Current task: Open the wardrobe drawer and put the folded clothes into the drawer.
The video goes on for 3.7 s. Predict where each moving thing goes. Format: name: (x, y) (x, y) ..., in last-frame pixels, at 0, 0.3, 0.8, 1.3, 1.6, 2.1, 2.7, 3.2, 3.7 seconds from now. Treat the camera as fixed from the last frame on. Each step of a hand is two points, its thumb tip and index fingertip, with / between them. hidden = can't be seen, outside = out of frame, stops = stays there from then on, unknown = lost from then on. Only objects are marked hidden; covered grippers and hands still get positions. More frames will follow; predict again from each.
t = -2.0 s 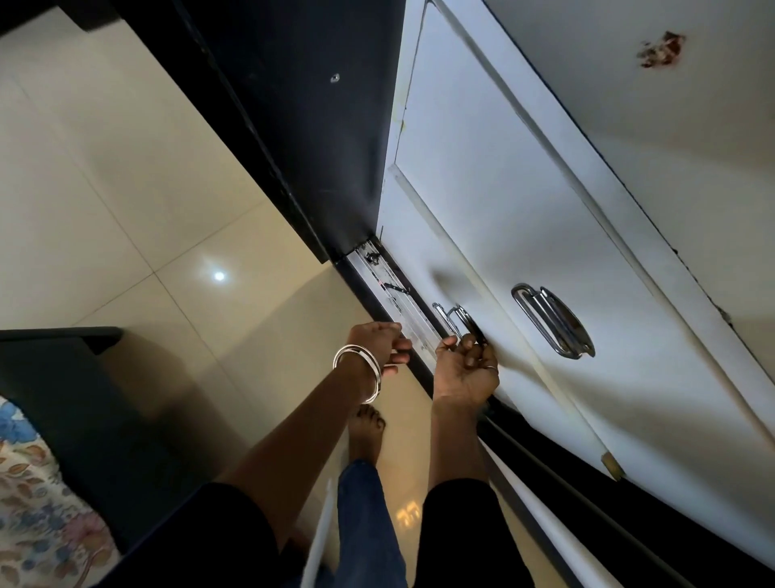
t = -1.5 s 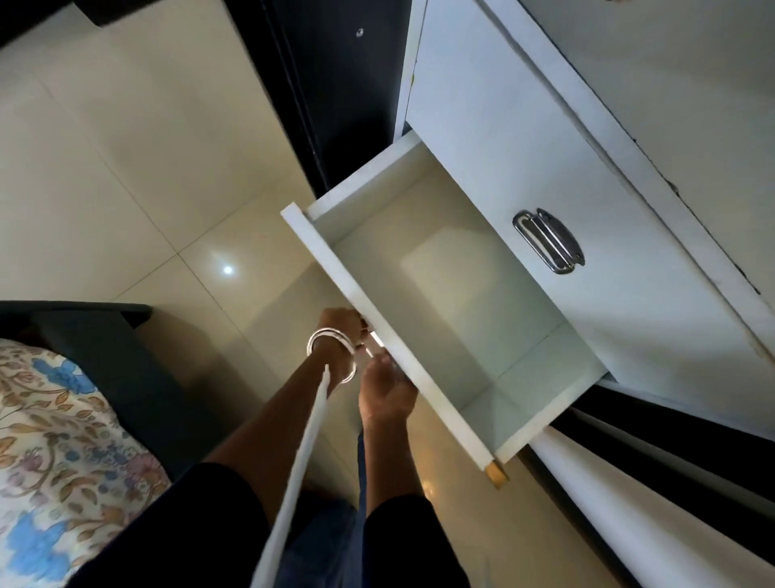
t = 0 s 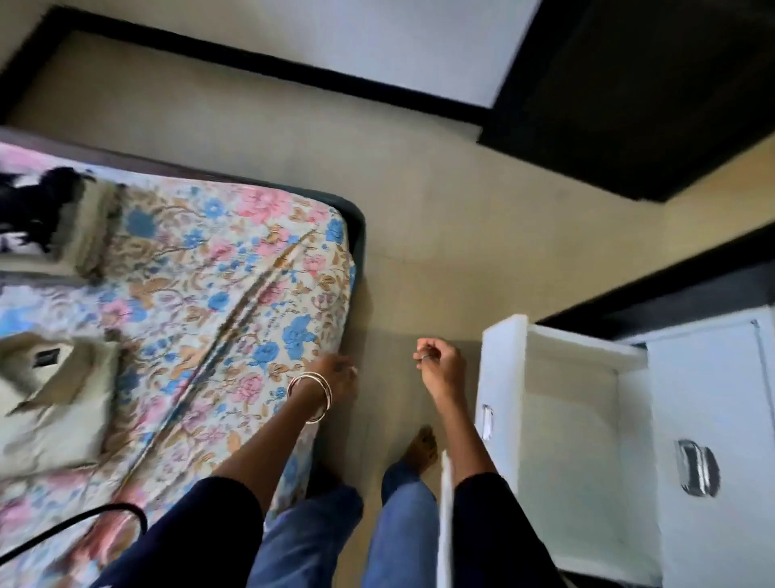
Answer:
stack of folded clothes with black printed T-shirt: (51, 224) (51, 224) (51, 224) (29, 238) (25, 239) (86, 231) (439, 287) (590, 451) (571, 434)
left hand: (335, 372)/(341, 364) (137, 369)/(150, 363) outside outside outside outside/(33, 220) (403, 249)/(409, 274) (634, 422)/(620, 416) (595, 406)/(593, 398)
right hand: (410, 355)/(401, 349) (272, 296)/(262, 298) (39, 199)/(87, 223) (3, 214)/(81, 226) (26, 214)/(71, 234) (96, 192)/(88, 206) (491, 290)/(488, 277) (630, 484)/(616, 476) (585, 458)/(582, 463)

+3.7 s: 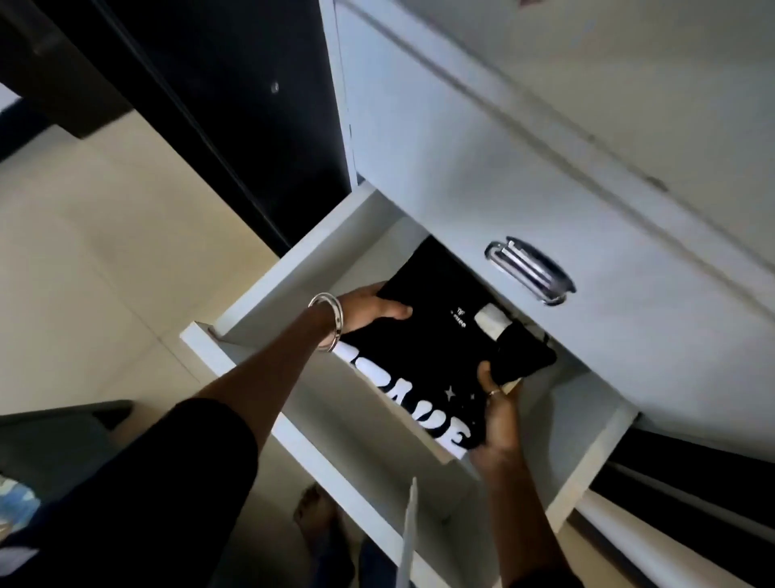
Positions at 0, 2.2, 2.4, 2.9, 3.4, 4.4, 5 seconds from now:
white drawer with metal handle: (406, 418) (473, 317) (472, 313) (461, 322) stops
white drawer with metal handle: hidden (447, 333) (447, 333) (447, 333) (434, 343) (358, 395) (328, 432)
left hand: (412, 314)/(410, 298) (450, 280)/(468, 278) (449, 297)/(456, 276) (416, 345)/(420, 337) (432, 324)/(435, 328) (319, 407)/(331, 417) (312, 455)/(318, 444)
right hand: (469, 366)/(480, 360) (514, 365)/(507, 357) (514, 372)/(521, 352) (442, 370)/(449, 361) (448, 341)/(446, 341) (363, 461)/(358, 454) (353, 491)/(362, 472)

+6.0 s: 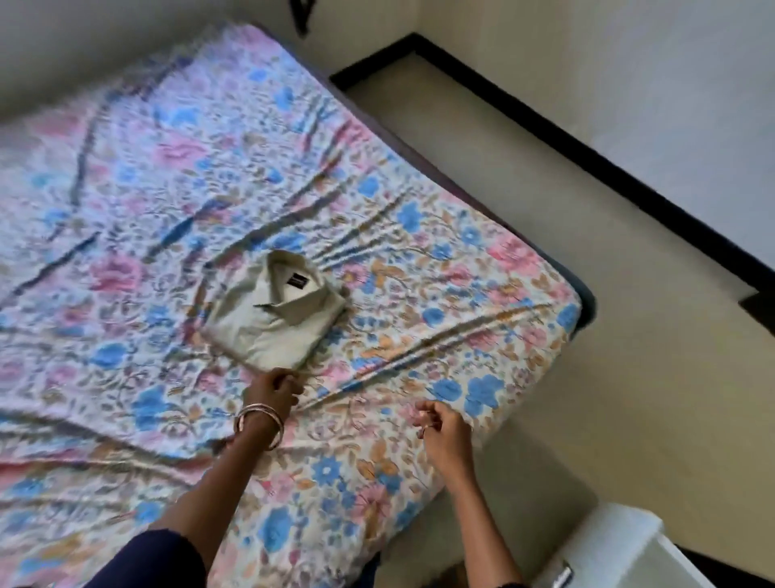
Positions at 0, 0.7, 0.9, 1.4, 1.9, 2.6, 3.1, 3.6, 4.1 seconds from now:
white drawer with metal handle: (630, 555) (630, 555) (630, 555) (630, 555) (630, 555) (630, 555) outside outside outside
folded beige collared shirt: (276, 312) (290, 323) (279, 331) (426, 403) outside outside outside outside hidden
left hand: (285, 385)/(295, 383) (242, 304)/(230, 306) (237, 308)/(234, 317) (393, 400)/(390, 378) outside outside (617, 572)/(639, 563) outside outside
right hand: (427, 427)/(413, 411) (284, 333)/(296, 336) (289, 337)/(304, 335) (459, 423)/(470, 408) outside outside outside outside outside

